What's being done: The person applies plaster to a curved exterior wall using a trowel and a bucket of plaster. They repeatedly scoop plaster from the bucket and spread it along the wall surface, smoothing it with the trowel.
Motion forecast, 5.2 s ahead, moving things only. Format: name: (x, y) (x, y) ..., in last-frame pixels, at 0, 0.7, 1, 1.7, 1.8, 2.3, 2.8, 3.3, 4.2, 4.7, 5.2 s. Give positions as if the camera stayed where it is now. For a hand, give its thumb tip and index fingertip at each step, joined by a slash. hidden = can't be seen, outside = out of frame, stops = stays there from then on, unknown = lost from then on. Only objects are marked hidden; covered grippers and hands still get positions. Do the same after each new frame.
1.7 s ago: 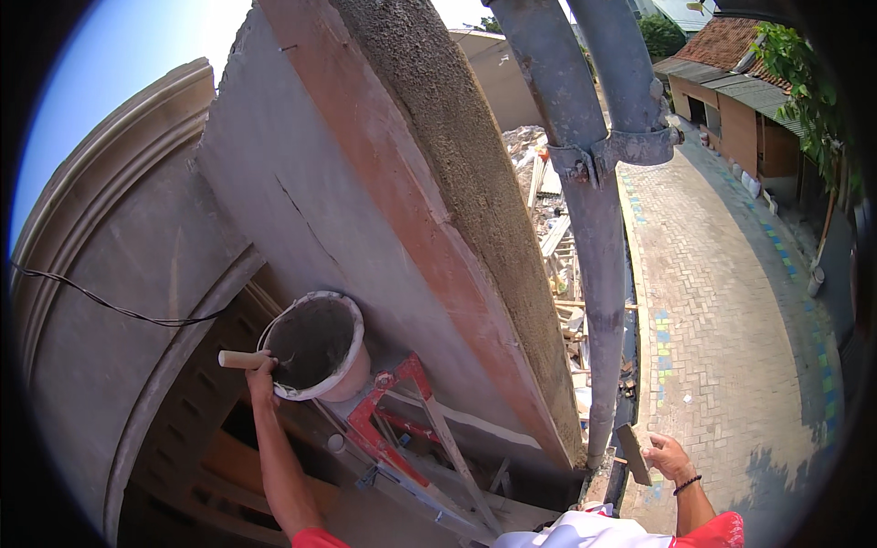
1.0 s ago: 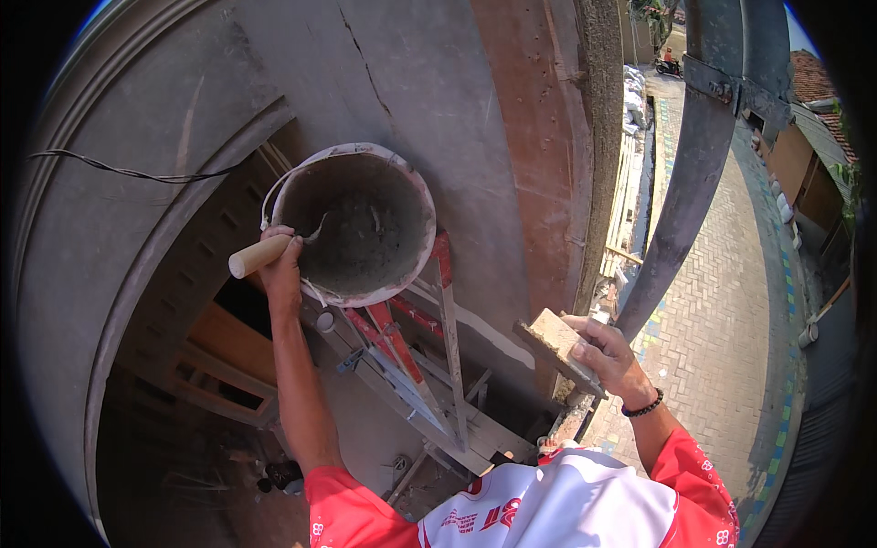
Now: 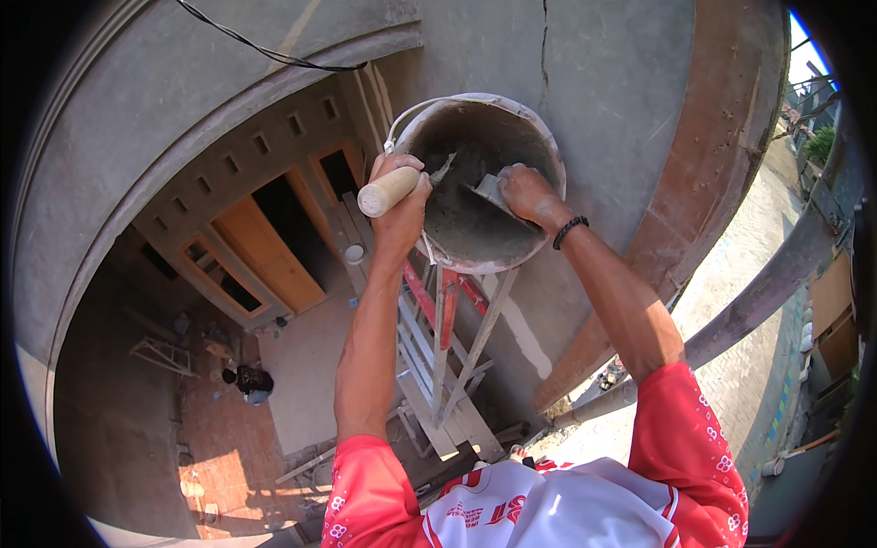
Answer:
rectangular plastering float: (496, 200) (472, 220) (476, 218) (574, 316) (592, 363) (600, 414) (581, 403) (595, 381) (610, 357) (610, 368) (609, 359)
trowel with round wooden handle: (400, 185) (403, 179) (405, 169) (342, 144) (334, 143) (327, 124) stops
left hand: (424, 180)/(418, 172) (423, 178)/(420, 166) (424, 172)/(419, 160) (372, 155)/(369, 144) (361, 150)/(360, 142) (353, 128)/(356, 131) stops
right hand: (502, 181)/(503, 185) (483, 198)/(478, 213) (497, 203)/(486, 210) (608, 334)/(589, 321) (618, 378)/(603, 365) (606, 419)/(608, 402) (585, 408)/(588, 395) (601, 389)/(608, 377) (608, 363)/(624, 358) (607, 373)/(625, 372) (608, 361)/(616, 362)

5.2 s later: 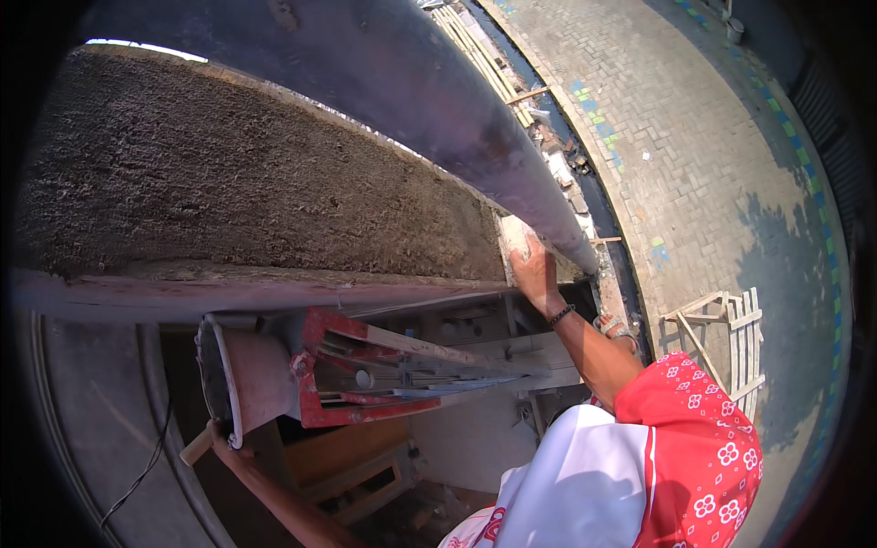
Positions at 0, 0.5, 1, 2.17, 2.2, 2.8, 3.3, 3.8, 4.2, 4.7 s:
rectangular plastering float: (513, 244) (506, 242) (518, 274) (498, 224) (498, 220) (488, 202) (492, 222) (502, 226) (484, 215) (494, 258)
right hand: (513, 249)/(522, 234) (513, 239)/(523, 223) (521, 275)/(531, 249) (503, 229)/(513, 215) (503, 227)/(513, 214) (489, 203)/(497, 190) (500, 235)/(509, 219) (502, 221)/(513, 211) (491, 222)/(499, 205) (500, 266)/(509, 236)

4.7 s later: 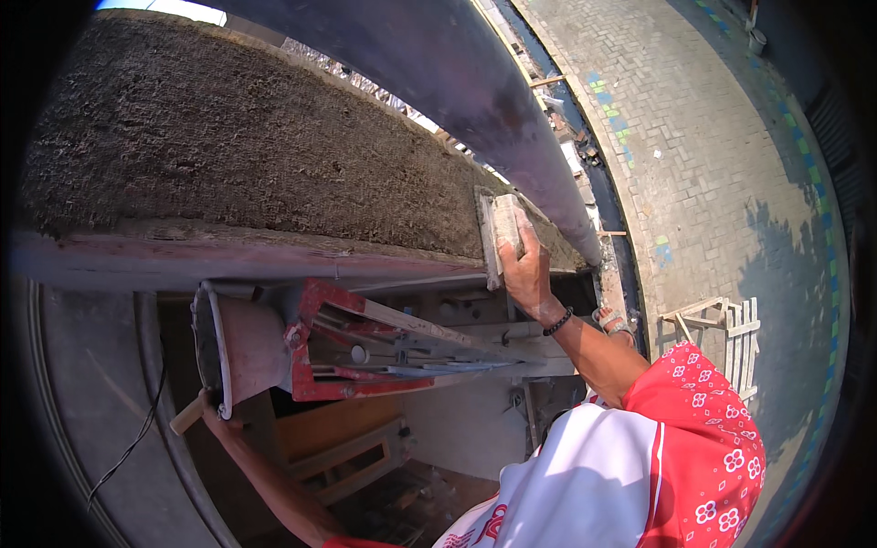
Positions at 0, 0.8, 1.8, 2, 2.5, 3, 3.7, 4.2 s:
rectangular plastering float: (500, 237) (506, 267) (488, 266) (445, 238) (421, 243) (526, 265) (511, 230) (516, 217)
left hand: (202, 390)/(208, 385) (201, 389)/(206, 383) (200, 387)/(206, 379) (202, 387)/(207, 382) (204, 392)/(205, 381) (252, 434)/(214, 445) (379, 230)/(246, 262) (388, 224)/(249, 256)
right hand: (506, 246)/(517, 216) (509, 267)/(518, 232) (487, 268)/(496, 228) (460, 247)/(469, 201) (445, 256)/(453, 203) (528, 266)/(540, 241) (518, 227)/(527, 217) (517, 219)/(528, 208)

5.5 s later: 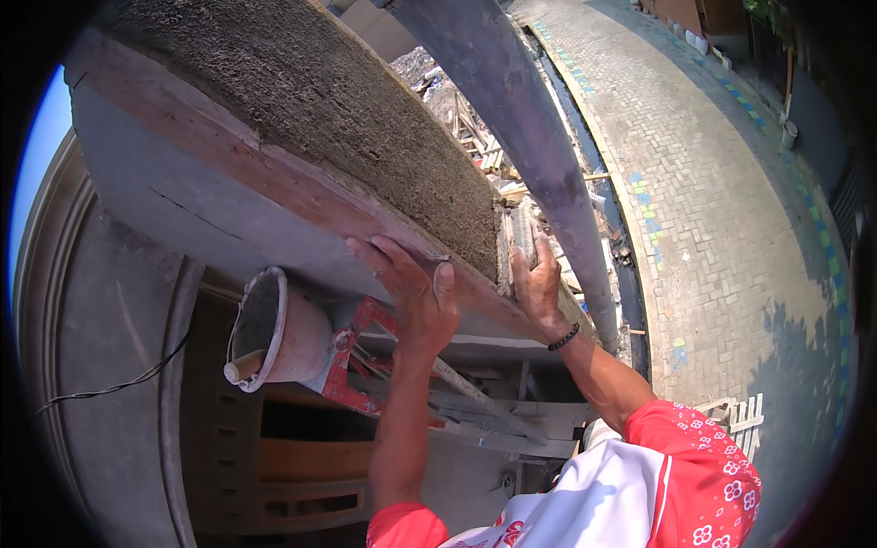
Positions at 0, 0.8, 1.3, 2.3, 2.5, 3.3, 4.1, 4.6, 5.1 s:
rectangular plastering float: (517, 245) (457, 138) (465, 137) (558, 277) (545, 267) (433, 166) outside hidden hidden
left hand: (453, 268)/(369, 238) (454, 260)/(380, 232) (449, 260)/(382, 234) (454, 259)/(389, 234) (452, 260)/(389, 232) (420, 263)/(353, 227) (157, 43)/(132, 33) (168, 36)/(135, 27) (166, 34)/(134, 23)
right hand: (509, 245)/(520, 230) (457, 143)/(477, 113) (462, 142)/(480, 118) (551, 284)/(560, 272) (544, 278)/(557, 264) (439, 197)/(464, 142) unknown

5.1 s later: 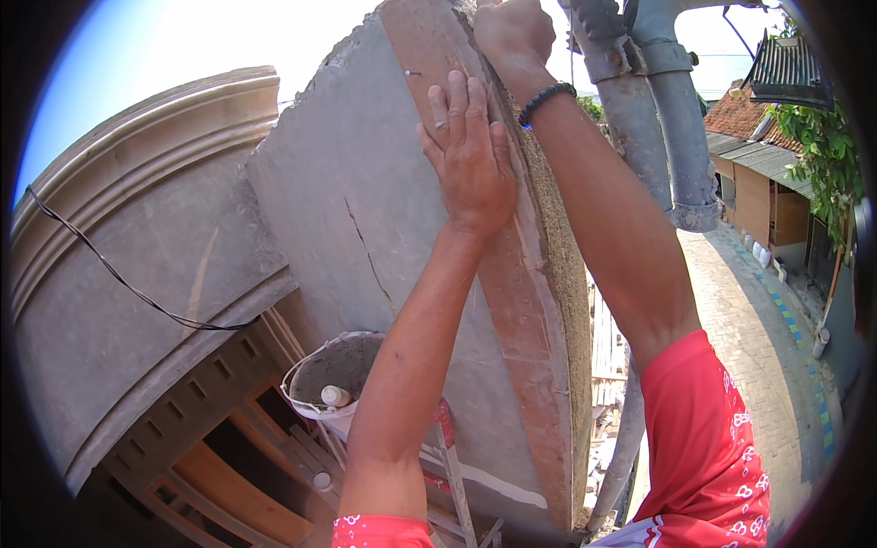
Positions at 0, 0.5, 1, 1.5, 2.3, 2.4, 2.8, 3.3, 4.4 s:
rectangular plastering float: (488, 11) (491, 25) (494, 42) (498, 61) (504, 27) (492, 21) hidden hidden (544, 139)
left hand: (496, 126)/(473, 85) (501, 124)/(478, 83) (501, 124)/(476, 84) (489, 132)/(467, 92) (496, 125)/(474, 85) (497, 123)/(475, 85) (500, 128)/(478, 86) (504, 117)/(482, 66) (491, 125)/(468, 85)
right hand: (482, 2)/(504, 6) outside outside (498, 48)/(526, 34) (498, 23)/(523, 17) (490, 10)/(517, 5) outside outside (548, 143)/(583, 112)

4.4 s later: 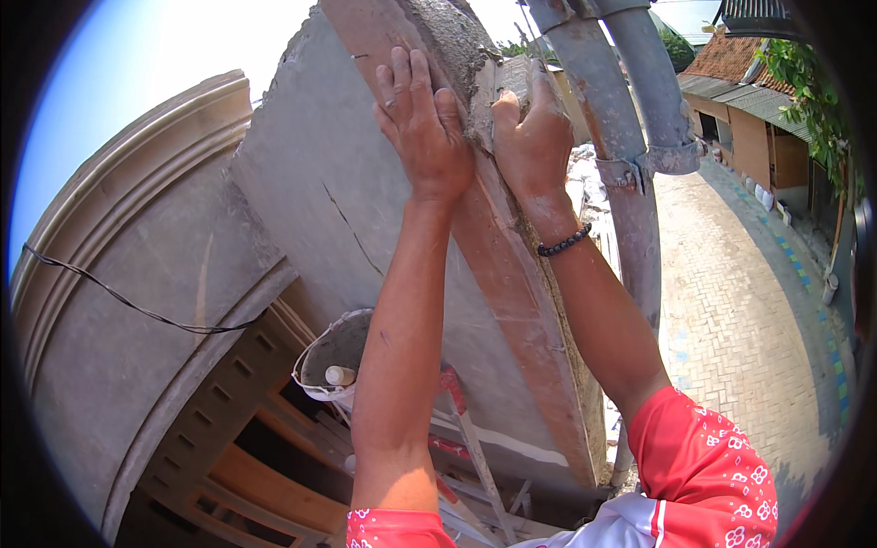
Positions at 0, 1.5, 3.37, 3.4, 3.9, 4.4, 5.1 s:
rectangular plastering float: (504, 96) (487, 109) hidden hidden hidden hidden (447, 66)
right hand: (508, 100)/(543, 63) (494, 114)/(507, 91) outside outside outside outside (455, 46)/(472, 32)

